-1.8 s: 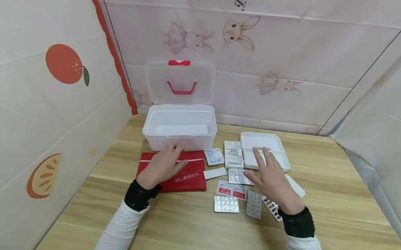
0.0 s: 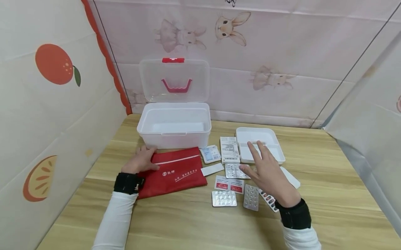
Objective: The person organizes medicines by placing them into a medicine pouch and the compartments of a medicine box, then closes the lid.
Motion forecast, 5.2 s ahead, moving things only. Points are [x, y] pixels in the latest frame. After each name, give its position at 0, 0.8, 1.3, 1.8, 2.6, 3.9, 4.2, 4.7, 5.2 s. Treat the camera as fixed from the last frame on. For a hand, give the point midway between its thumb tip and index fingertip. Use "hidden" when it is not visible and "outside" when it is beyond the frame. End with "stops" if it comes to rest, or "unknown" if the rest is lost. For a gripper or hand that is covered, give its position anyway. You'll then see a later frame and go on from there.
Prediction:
red zippered medicine pouch: [172, 172] [176, 176] [178, 174] [188, 178] [193, 178] [197, 167] [192, 170] [191, 166] [193, 165]
left hand: [156, 160] [157, 161] [163, 158] [167, 158] [177, 159] [200, 203] [185, 194] [181, 194] [179, 192]
right hand: [242, 155] [241, 157] [239, 158] [221, 168] [197, 193] [199, 192] [201, 189] [232, 173] [233, 171]

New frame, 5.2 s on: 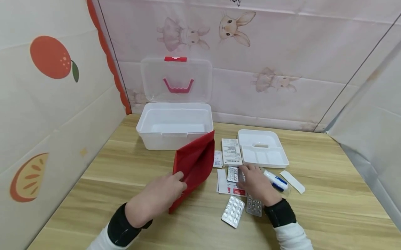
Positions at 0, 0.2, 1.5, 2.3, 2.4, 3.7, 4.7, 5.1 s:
silver blister pack with printed foil: [235, 174] [236, 174] [239, 153] [213, 172] [213, 171] [194, 176] stops
right hand: [235, 174] [236, 174] [237, 158] [208, 179] [207, 179] [209, 177] [229, 177] [222, 186]

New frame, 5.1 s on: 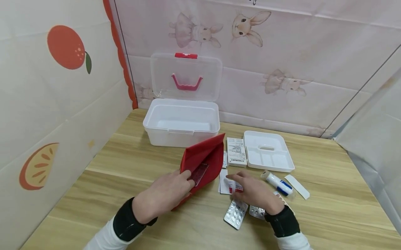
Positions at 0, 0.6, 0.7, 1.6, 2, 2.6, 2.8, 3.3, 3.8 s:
silver blister pack of pills: [236, 214] [235, 213] [235, 213] [230, 201] [228, 191] [231, 174] [233, 172] [233, 160] [222, 167]
right hand: [226, 186] [230, 206] [230, 209] [231, 201] [232, 191] [228, 173] [231, 170] [235, 163] [228, 168]

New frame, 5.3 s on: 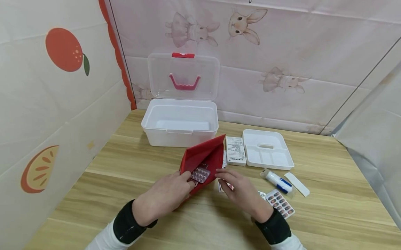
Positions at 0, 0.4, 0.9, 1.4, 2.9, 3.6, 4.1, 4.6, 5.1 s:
small white and blue bottle: [277, 181] [277, 181] [277, 181] hidden [270, 176] [270, 175] [270, 176] [264, 171] [262, 166]
right hand: [214, 179] [221, 176] [233, 170] [249, 165] [269, 178] [268, 178] [268, 179] [261, 165] [258, 153]

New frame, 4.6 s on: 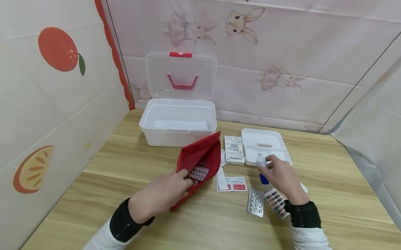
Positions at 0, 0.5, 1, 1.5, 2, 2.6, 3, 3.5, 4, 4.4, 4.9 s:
small white and blue bottle: [263, 170] [260, 166] [258, 164] [249, 159] [233, 163] [220, 167] [216, 169] [212, 172] [205, 174] [193, 176] [193, 176]
right hand: [259, 164] [256, 153] [258, 152] [255, 153] [239, 162] [226, 169] [221, 170] [219, 167] [218, 163] [216, 167] [217, 167]

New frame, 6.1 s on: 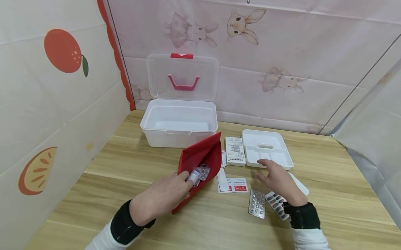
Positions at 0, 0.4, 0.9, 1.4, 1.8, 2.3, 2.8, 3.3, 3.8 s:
silver blister pack of round tablets: [257, 203] [257, 203] [258, 205] [256, 206] [248, 198] [246, 186] [245, 183] [245, 175] [245, 167]
right hand: [254, 168] [256, 168] [250, 195] [252, 202] [248, 193] [248, 180] [247, 177] [246, 168] [236, 162]

